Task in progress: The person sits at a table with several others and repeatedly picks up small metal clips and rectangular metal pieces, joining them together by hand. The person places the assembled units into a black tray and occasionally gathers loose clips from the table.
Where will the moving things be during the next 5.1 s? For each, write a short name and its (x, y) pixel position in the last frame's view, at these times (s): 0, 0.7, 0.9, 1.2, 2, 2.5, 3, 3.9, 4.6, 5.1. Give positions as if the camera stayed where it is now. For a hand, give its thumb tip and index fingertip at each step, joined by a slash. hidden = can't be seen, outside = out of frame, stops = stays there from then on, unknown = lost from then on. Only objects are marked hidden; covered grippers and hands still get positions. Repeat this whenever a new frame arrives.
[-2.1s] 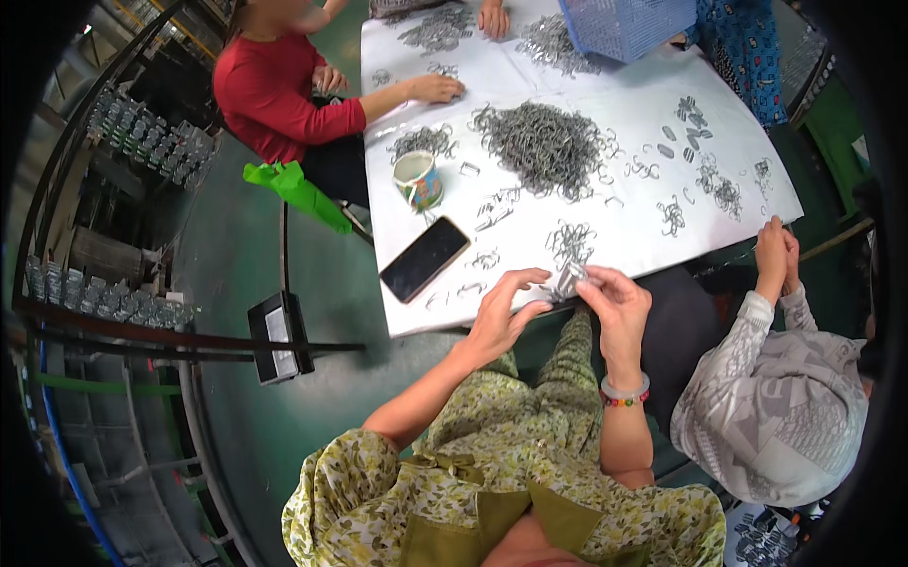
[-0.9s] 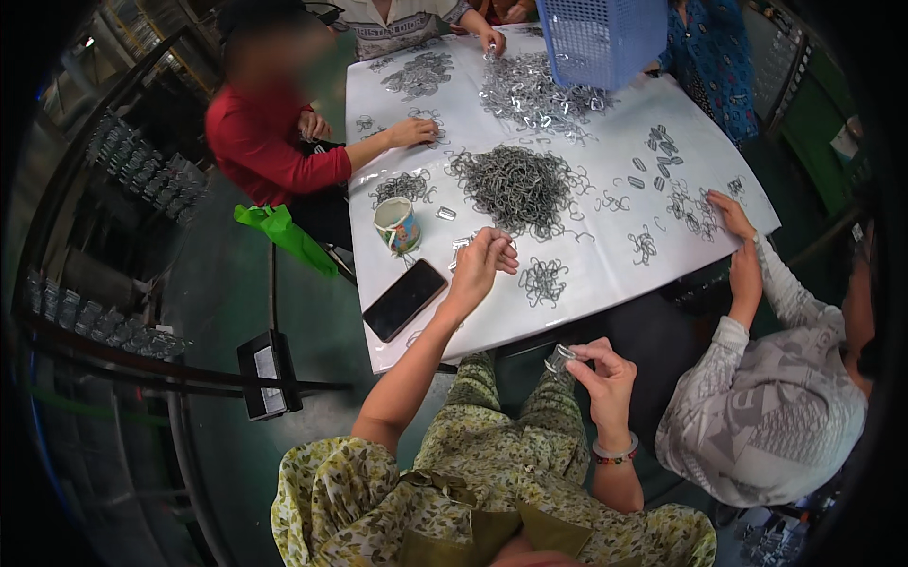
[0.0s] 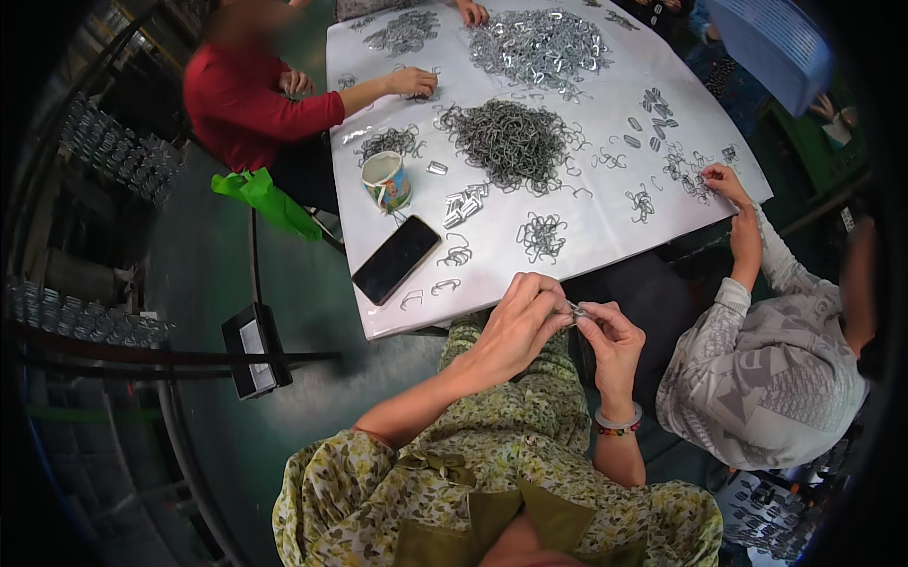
chain of linked metal buckles and hooks: (575, 312) (560, 308) (533, 312) (527, 315) (569, 302) (579, 295) (605, 264) (596, 308) (589, 320) (575, 318)
rectangular metal buckle: (470, 207) (470, 207) (470, 207) (472, 205) (585, 291) (596, 281) hidden hidden hidden hidden
left hand: (565, 321)/(562, 308) (550, 319)/(546, 312) (527, 323)/(523, 316) (518, 324)/(517, 317) (560, 318)/(557, 308) (568, 316)/(568, 302) (516, 162)/(518, 155) (534, 184)/(542, 175) (578, 305)/(577, 305) (569, 322)/(569, 316)
right hand: (578, 320)/(580, 304) (529, 213)/(527, 213) (472, 212)/(485, 207) (470, 218)/(481, 199) (575, 303)/(574, 283) (590, 298)/(595, 284) (597, 273)/(600, 258) (601, 322)/(607, 308) (597, 324)/(597, 316) (605, 298)/(605, 281)

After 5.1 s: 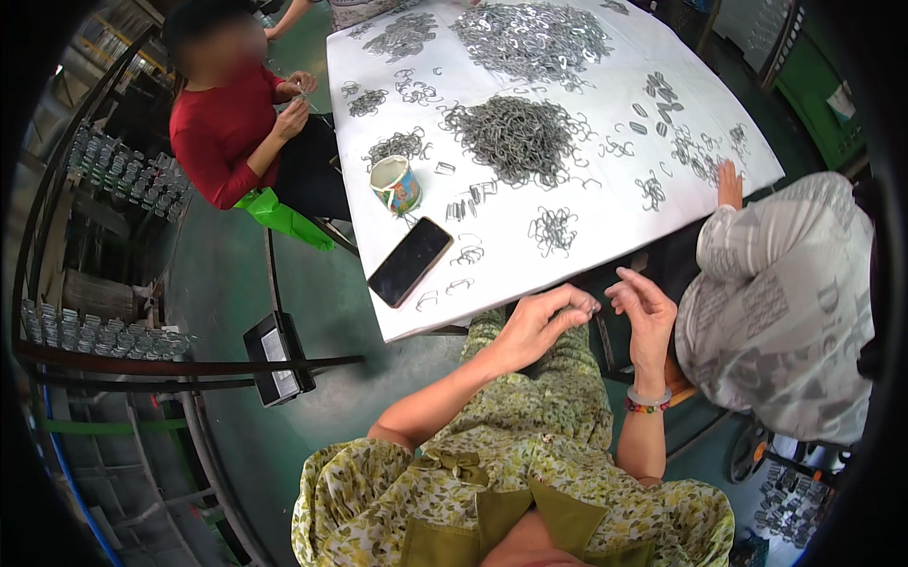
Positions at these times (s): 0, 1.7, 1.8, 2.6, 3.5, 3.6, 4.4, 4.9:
chain of linked metal buckles and hooks: (589, 312) (601, 301) (604, 296) (607, 289) (589, 303) (581, 305) (586, 292) (603, 289)
rectangular metal buckle: hidden (476, 211) (476, 211) (476, 211) (476, 211) (476, 211) (595, 271) (612, 285)
left hand: (583, 316)/(583, 310) (584, 286)/(579, 267) (580, 264)/(576, 248) (600, 261)/(599, 255) (583, 314)/(578, 304) (576, 316)/(571, 305) (577, 307)/(575, 297) (571, 270)/(571, 251)
right hand: (619, 290)/(618, 273) (606, 294)/(611, 282) (606, 294)/(611, 283) (618, 290)/(621, 279) (566, 234)/(561, 223) (518, 226)/(506, 211) (600, 278)/(603, 254) (615, 296)/(621, 274)

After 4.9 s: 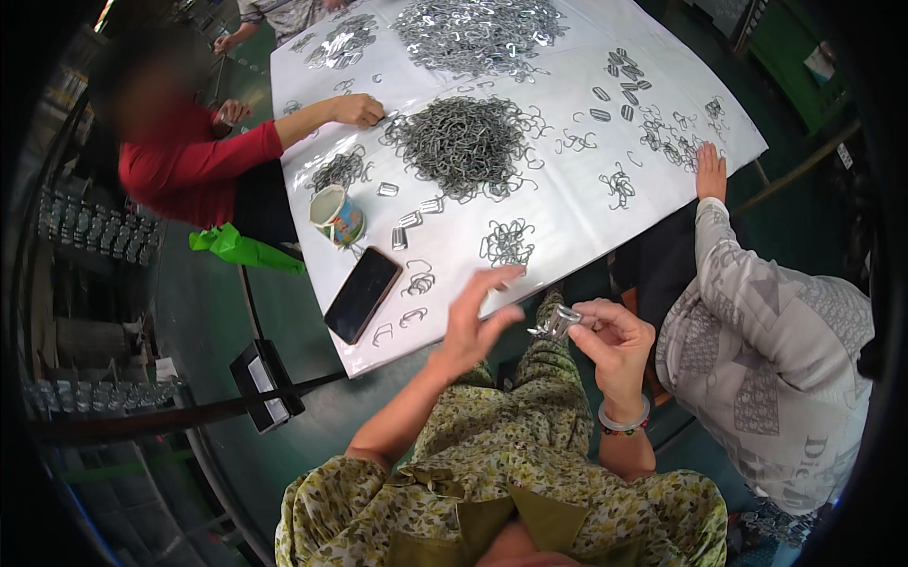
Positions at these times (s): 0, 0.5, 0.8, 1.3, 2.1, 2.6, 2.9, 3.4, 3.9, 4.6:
chain of linked metal buckles and hooks: (555, 323) (572, 316) (583, 319) (578, 333) (566, 332) (501, 336) (492, 332) (537, 323) (551, 344) (530, 392)
rectangular metal buckle: (431, 206) (431, 206) (431, 206) (431, 206) (431, 206) (432, 207) (443, 220) (545, 310) (565, 337) hidden
left hand: (521, 299)/(519, 278) (557, 148)/(556, 145) (573, 154)/(568, 151) (555, 229)/(555, 228) (549, 342)/(547, 335) (496, 345)/(492, 342) (489, 335)/(487, 334) (527, 333)/(526, 328) (532, 353)/(527, 336) (555, 216)/(556, 206)
right hand: (570, 329)/(575, 306) (580, 324)/(582, 306) (589, 328)/(592, 312) (589, 340)/(594, 322) (580, 316)/(575, 305) (448, 208)/(443, 205) (450, 225)/(448, 216) (545, 319)/(545, 271) (561, 344)/(570, 322) (528, 404)/(533, 388)

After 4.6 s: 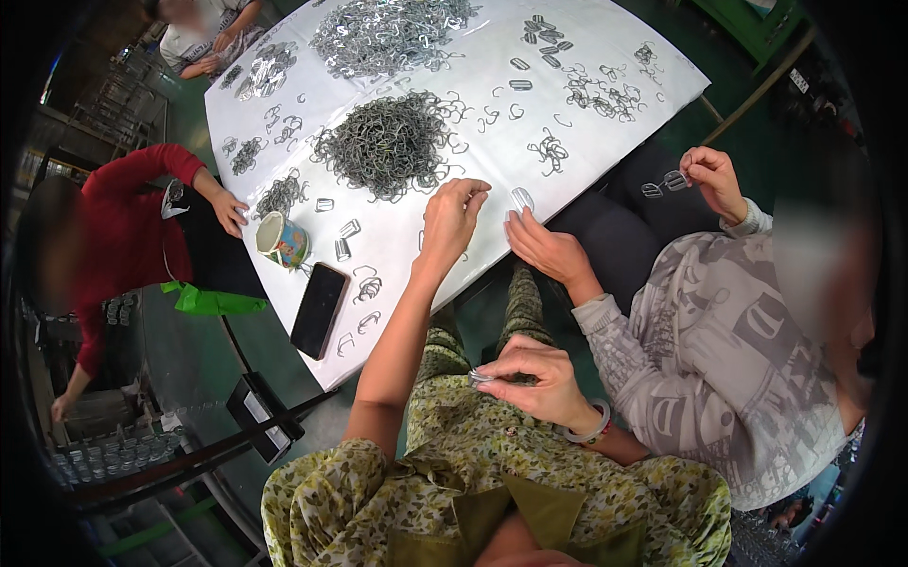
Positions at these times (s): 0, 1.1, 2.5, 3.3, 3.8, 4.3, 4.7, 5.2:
chain of linked metal buckles and hooks: (481, 377) (476, 390) (465, 385) (467, 375) (472, 385) (470, 378) (468, 391) (457, 396)
slotted silver metal buckle: (522, 198) (521, 193) (503, 202) (506, 199) (487, 182) (465, 192) (446, 201) (420, 213)
left hand: (485, 196)/(486, 186) (509, 195)/(503, 192) (476, 220)/(482, 215) (490, 207)/(491, 196) (479, 185)/(478, 190) (461, 196)/(464, 192) (438, 170)/(435, 175) (411, 220)/(419, 210)
right hand: (482, 388)/(482, 373) (477, 396)/(473, 381) (466, 401)/(463, 384) (471, 390)/(469, 373) (475, 397)/(472, 381) (477, 399)/(474, 383) (474, 393)/(473, 378) (469, 401)/(464, 390)

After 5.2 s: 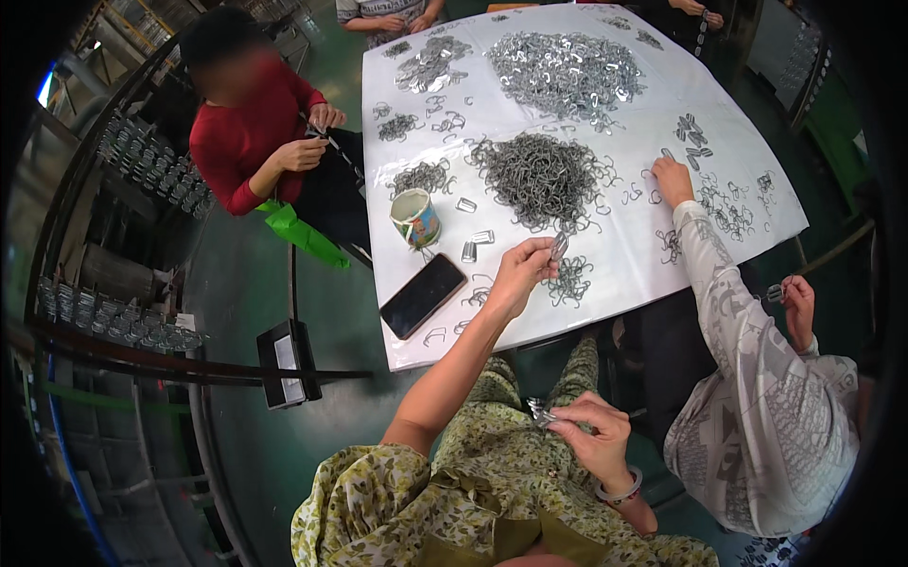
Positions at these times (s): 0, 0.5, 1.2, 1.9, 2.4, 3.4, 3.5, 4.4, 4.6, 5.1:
chain of linked metal buckles and hooks: (542, 415) (553, 403) (537, 416) (528, 421) (538, 422) (544, 416) (547, 417) (554, 402) (549, 395) (541, 407)
slotted silver metal buckle: (559, 248) (570, 250) (587, 276) (626, 277) (639, 283) (640, 271) (633, 273) (653, 264) stops
left hand: (546, 251)/(553, 246) (561, 259)/(563, 256) (587, 281)/(587, 279) (618, 280)/(618, 279) (633, 285)/(632, 280) (642, 286)/(644, 263) (632, 287)/(629, 273) (576, 324)/(561, 324) (572, 318)/(557, 322) (566, 324)/(553, 330)
right hand: (549, 425)/(553, 411) (562, 407)/(565, 395) (548, 417)/(550, 405) (541, 422)/(542, 410) (546, 423)/(548, 410) (554, 419)/(556, 406) (555, 420)/(556, 407) (559, 396)/(558, 383) (563, 391)/(562, 380) (553, 409)/(551, 399)

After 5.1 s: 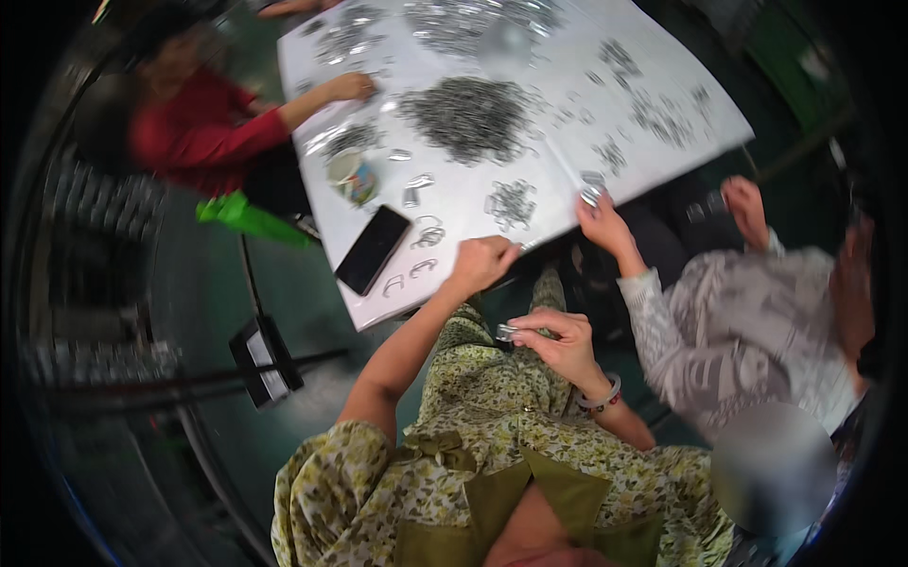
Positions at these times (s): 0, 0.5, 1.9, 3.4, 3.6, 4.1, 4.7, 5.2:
slotted silver metal buckle: (592, 179) (592, 179) (592, 179) (582, 167) (579, 156) stops
slotted silver metal buckle: (590, 196) (590, 196) (588, 208) (603, 199) (607, 197) (604, 186) (521, 188) (452, 194)
left hand: (519, 251)/(507, 259) (524, 206)/(515, 220) (576, 202)/(572, 208) (577, 167)/(570, 157) (598, 197)/(594, 189) (592, 175)/(589, 176) (431, 188)/(429, 191) (439, 163)/(438, 158)

